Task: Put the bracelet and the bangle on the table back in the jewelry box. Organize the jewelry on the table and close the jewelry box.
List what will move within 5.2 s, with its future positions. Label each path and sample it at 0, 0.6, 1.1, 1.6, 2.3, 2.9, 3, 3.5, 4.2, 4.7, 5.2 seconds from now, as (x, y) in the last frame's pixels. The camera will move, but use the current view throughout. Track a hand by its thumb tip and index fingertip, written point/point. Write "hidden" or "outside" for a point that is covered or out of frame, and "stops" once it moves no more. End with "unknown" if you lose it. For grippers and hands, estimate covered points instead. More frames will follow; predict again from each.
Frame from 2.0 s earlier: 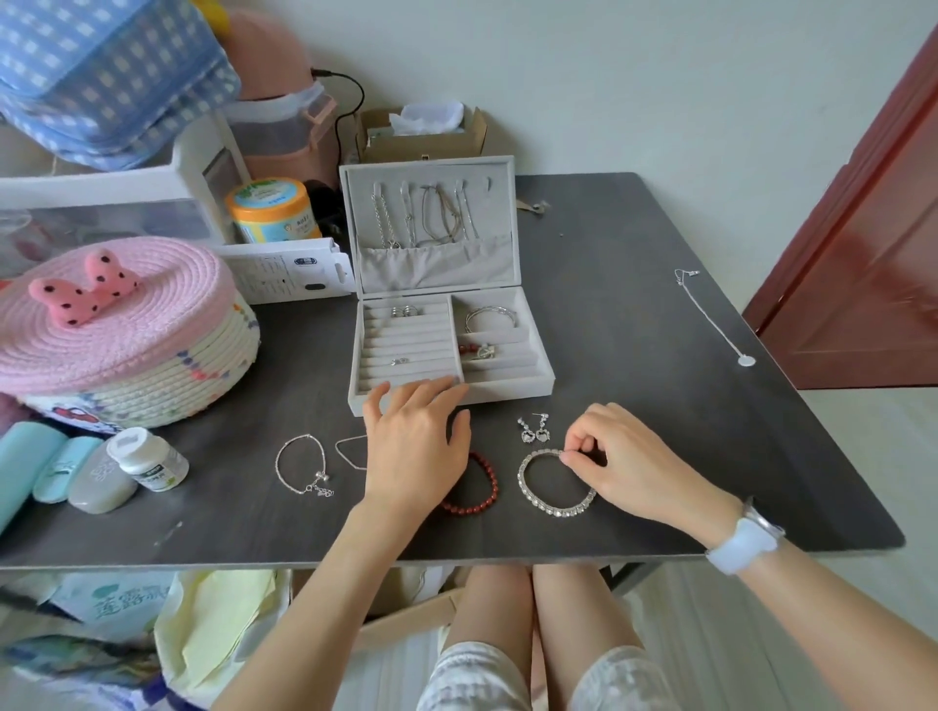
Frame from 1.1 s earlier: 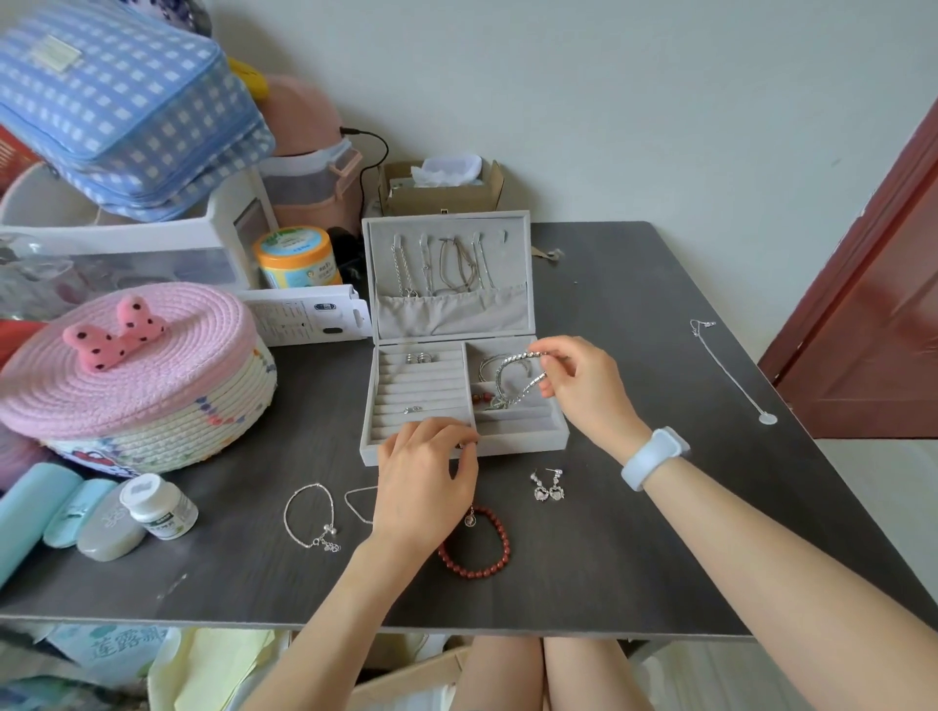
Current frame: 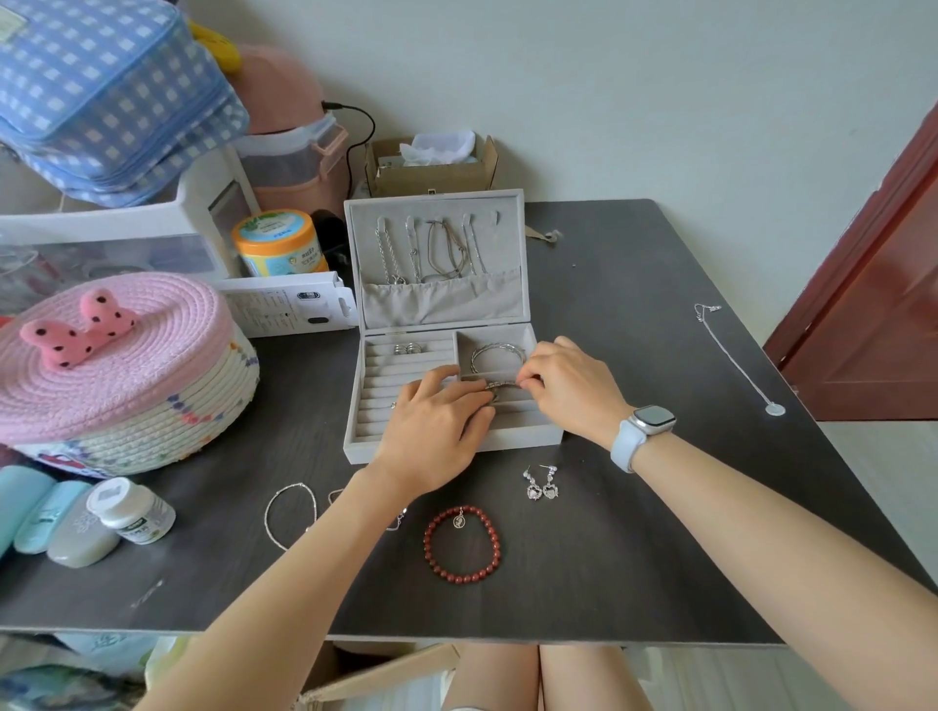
red bead bracelet: (462, 544) (462, 544) (478, 458) (487, 378) (483, 391) (496, 393) stops
thin silver chain bracelet: (363, 509) (363, 509) (363, 509) (363, 509) (363, 509) (363, 509) (363, 509) (346, 517) (463, 428) (509, 408) hidden
left hand: (489, 406)/(489, 400) (443, 415)/(451, 396) (438, 423)/(443, 402) (439, 426)/(444, 402) (442, 421)/(443, 404) (329, 412)/(351, 389) (286, 443)/(306, 420) (263, 508)/(277, 485) (484, 438)/(484, 404) (477, 405)/(488, 401) (533, 380)/(539, 360)
right hand: (527, 367)/(517, 378) (486, 462)/(484, 467) (483, 425)/(478, 425) (517, 352)/(496, 351) (500, 379)/(482, 360) (474, 404)/(458, 375) (434, 456)/(420, 441) (376, 509)/(376, 513) (463, 377)/(454, 385) (537, 396)/(529, 398) (640, 372)/(633, 357)

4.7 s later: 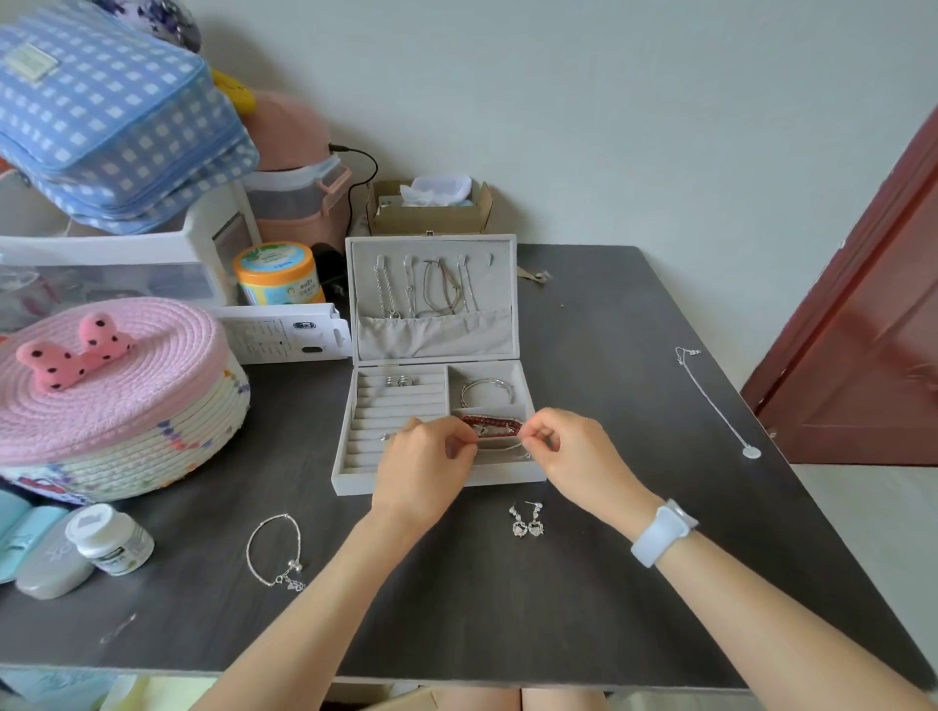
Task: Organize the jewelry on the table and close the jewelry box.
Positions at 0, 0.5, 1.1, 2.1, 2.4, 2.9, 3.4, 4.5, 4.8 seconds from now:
silver pendant necklace: (715, 405) (715, 405) (729, 406) (761, 491) (714, 397) (628, 363) (613, 320) stops
left hand: (467, 439)/(477, 436) (522, 416)/(528, 397) (673, 490)/(668, 448) (754, 401)/(791, 430) (671, 418)/(688, 428) (578, 337)/(579, 343) (565, 304)/(563, 300) (596, 326)/(578, 303) (599, 327)/(586, 303)
right hand: (525, 432)/(517, 434) (624, 412)/(618, 397) (776, 468)/(772, 461) (807, 325)/(806, 338) (815, 358)/(808, 358) (700, 352)/(680, 347) (682, 313)/(667, 303) (681, 317)/(666, 312) (675, 317)/(667, 296)

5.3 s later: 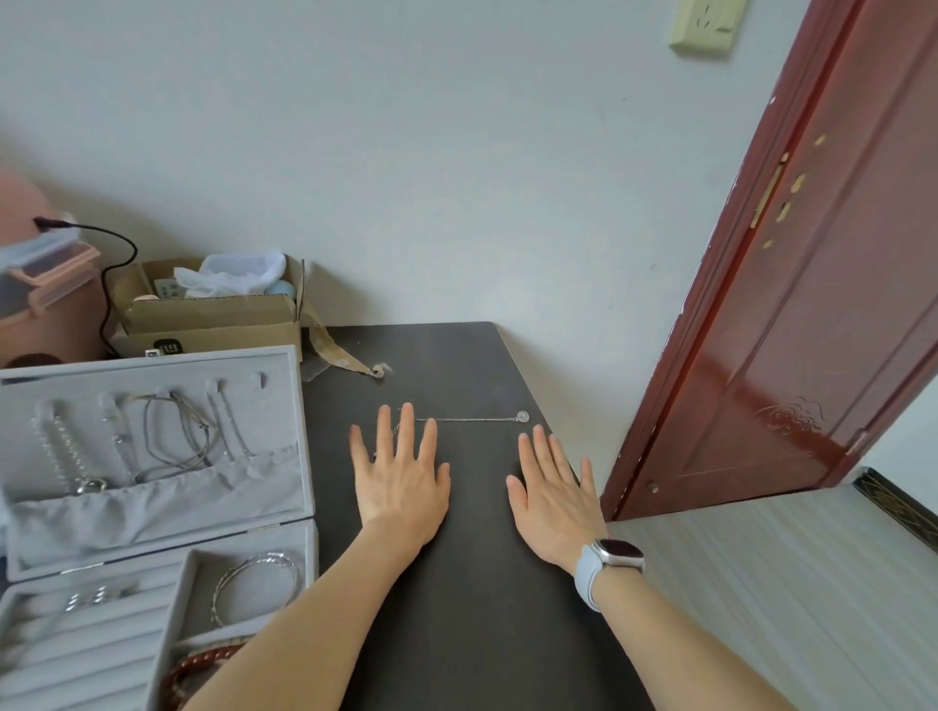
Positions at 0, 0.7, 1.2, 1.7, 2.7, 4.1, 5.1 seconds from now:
silver drop earring: hidden outside outside (439, 681) (489, 441) stops
silver drop earring: hidden outside outside (527, 634) (513, 440) stops
silver charm bracelet: outside outside outside outside hidden outside (506, 616)
left hand: (445, 456)/(429, 410) outside outside (443, 648)/(446, 656) (486, 416)/(474, 400) outside (468, 614)/(477, 610)
right hand: (514, 471)/(527, 428) outside outside (533, 614)/(531, 634) (529, 427)/(519, 418) outside (547, 602)/(546, 631)

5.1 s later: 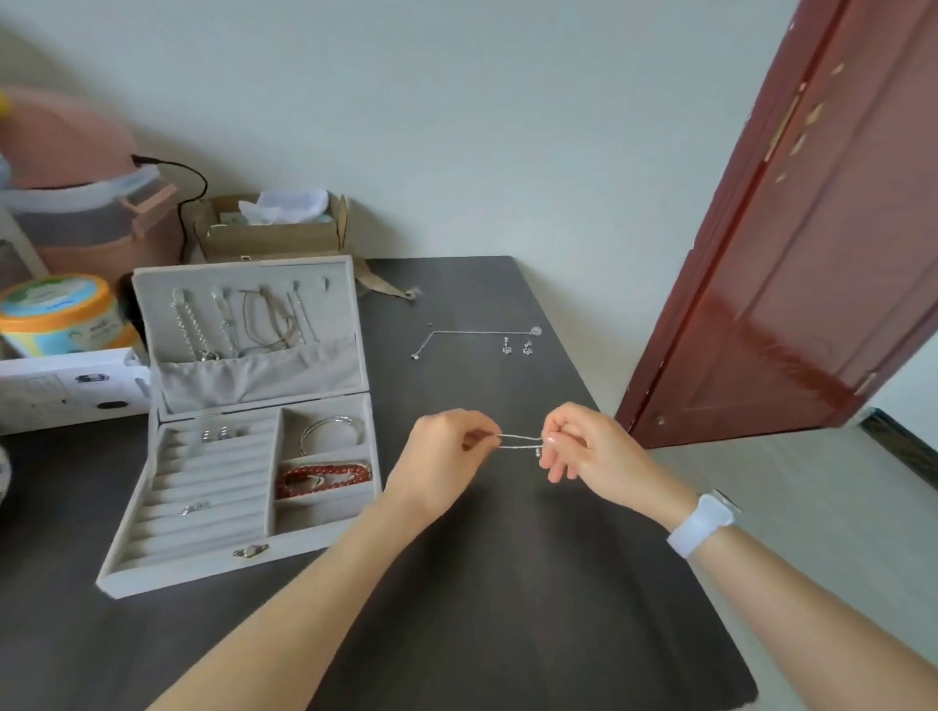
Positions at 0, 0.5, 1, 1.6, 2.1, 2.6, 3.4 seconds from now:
silver charm bracelet: (519, 441) (526, 379) (533, 361) (543, 357) stops
grey jewelry box lid: (252, 336) (252, 336) (252, 336) (252, 336) (282, 333) (258, 345) (246, 463)
left hand: (491, 438)/(498, 438) (501, 384)/(513, 380) (493, 384)/(480, 355) (473, 385)/(472, 383) (206, 317)/(194, 264) (132, 328)/(147, 301) (173, 572)/(111, 496)
right hand: (549, 433)/(546, 446) (556, 383)/(542, 381) (545, 382)/(542, 356) (529, 389)/(520, 364) (338, 254)/(360, 248) (332, 300)/(320, 288) (233, 494)/(261, 477)

